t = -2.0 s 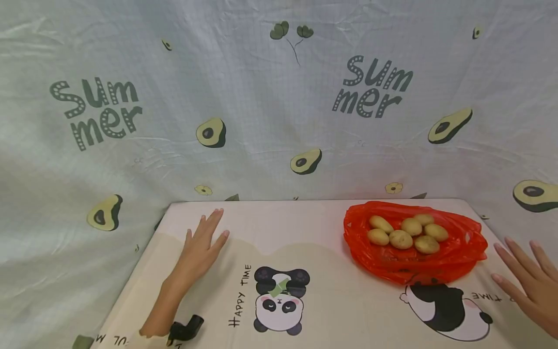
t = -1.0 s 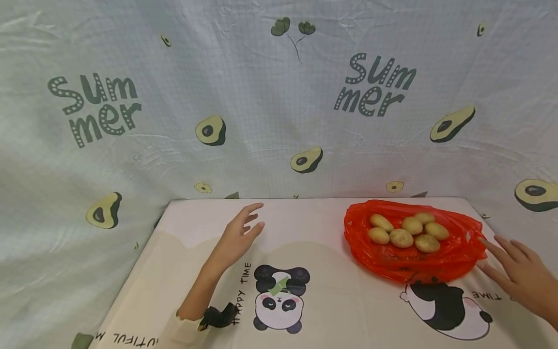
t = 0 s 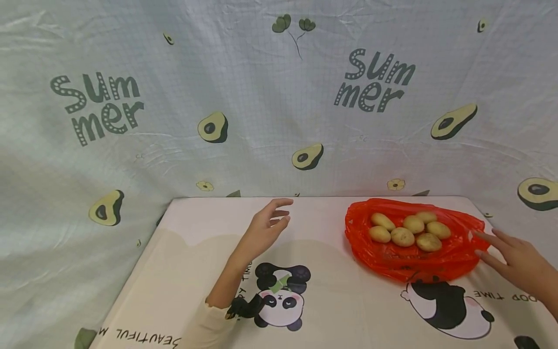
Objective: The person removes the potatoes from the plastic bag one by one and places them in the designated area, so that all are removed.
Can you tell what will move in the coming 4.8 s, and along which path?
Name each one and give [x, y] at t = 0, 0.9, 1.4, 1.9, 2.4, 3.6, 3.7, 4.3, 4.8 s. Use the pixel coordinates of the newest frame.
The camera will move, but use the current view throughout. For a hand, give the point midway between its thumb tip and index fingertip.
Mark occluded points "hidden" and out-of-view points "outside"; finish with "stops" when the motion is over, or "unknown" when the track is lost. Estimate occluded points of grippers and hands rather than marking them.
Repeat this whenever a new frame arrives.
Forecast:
left hand: [288, 210] [313, 208] [325, 205] [336, 203] [348, 200] [387, 201] [389, 202] [394, 216] [382, 232]
right hand: [472, 246] [464, 237] [462, 234] [458, 236] [454, 236] [449, 231] [449, 230] [450, 234] [449, 239]

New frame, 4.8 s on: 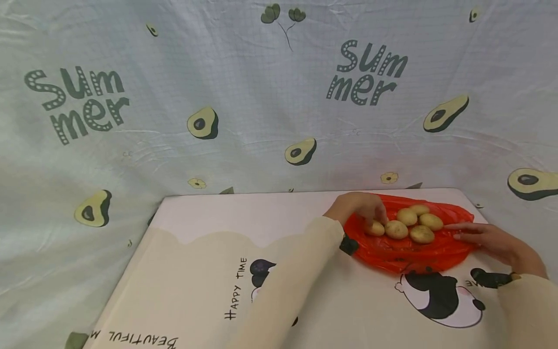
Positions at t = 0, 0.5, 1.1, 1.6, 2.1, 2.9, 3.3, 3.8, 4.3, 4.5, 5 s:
small yellow potato: [375, 229] [374, 228] [375, 228] [374, 224] [370, 216] [356, 217] [343, 220] [325, 222] [311, 219] [308, 218] [295, 217]
left hand: [376, 227] [376, 229] [376, 235] [377, 229] [376, 221] [360, 221] [347, 225] [330, 227] [315, 224] [312, 223] [296, 221]

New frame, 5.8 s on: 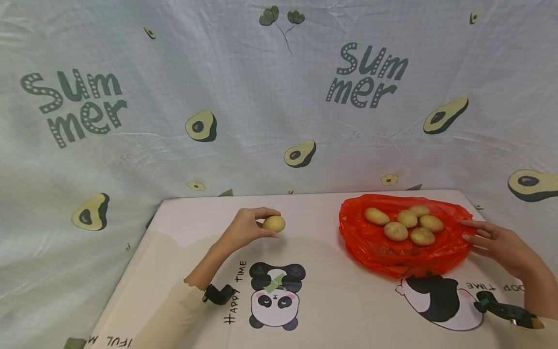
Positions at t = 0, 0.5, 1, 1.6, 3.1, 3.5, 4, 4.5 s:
small yellow potato: [274, 224] [263, 224] [252, 220] [246, 218] [244, 216] [244, 215] hidden hidden
left hand: [275, 225] [264, 226] [253, 223] [247, 219] [244, 217] [245, 216] [262, 207] [281, 211]

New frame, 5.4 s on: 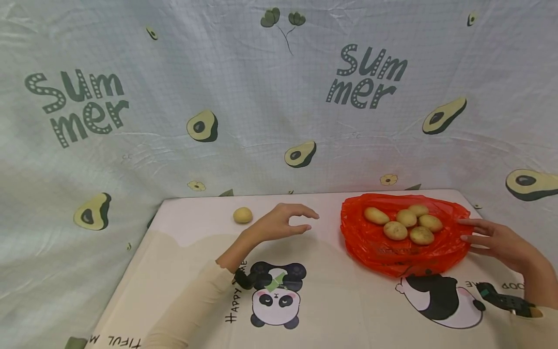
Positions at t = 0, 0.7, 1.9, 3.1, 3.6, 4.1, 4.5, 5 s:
left hand: [311, 224] [330, 223] [367, 220] [383, 218] [387, 216] [386, 215] [382, 216] [377, 218]

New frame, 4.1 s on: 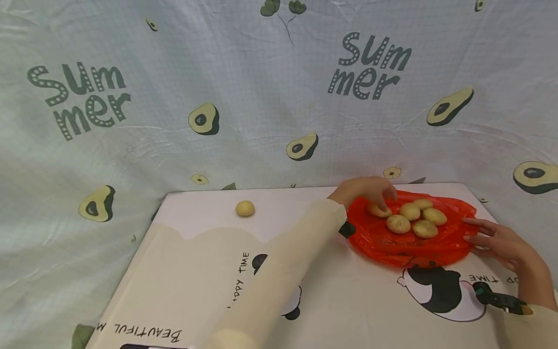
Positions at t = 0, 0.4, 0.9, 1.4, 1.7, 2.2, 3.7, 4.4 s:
oblong yellow potato: [379, 209] [380, 210] [380, 209] [385, 207] [387, 206] [372, 207] [330, 217] [313, 217]
left hand: [388, 208] [384, 209] [379, 210] [384, 210] [384, 209] [371, 210] [329, 220] [312, 221]

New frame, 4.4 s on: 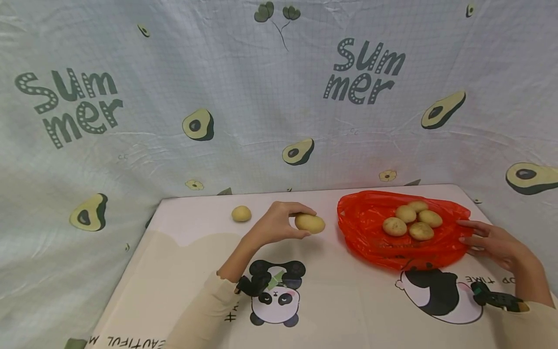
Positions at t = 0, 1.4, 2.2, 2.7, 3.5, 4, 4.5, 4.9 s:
oblong yellow potato: [310, 223] [295, 222] [285, 216] [279, 215] [273, 211] [271, 205] [267, 206] [266, 207]
left hand: [309, 226] [294, 224] [284, 219] [278, 217] [272, 213] [269, 209] [265, 208] [264, 210]

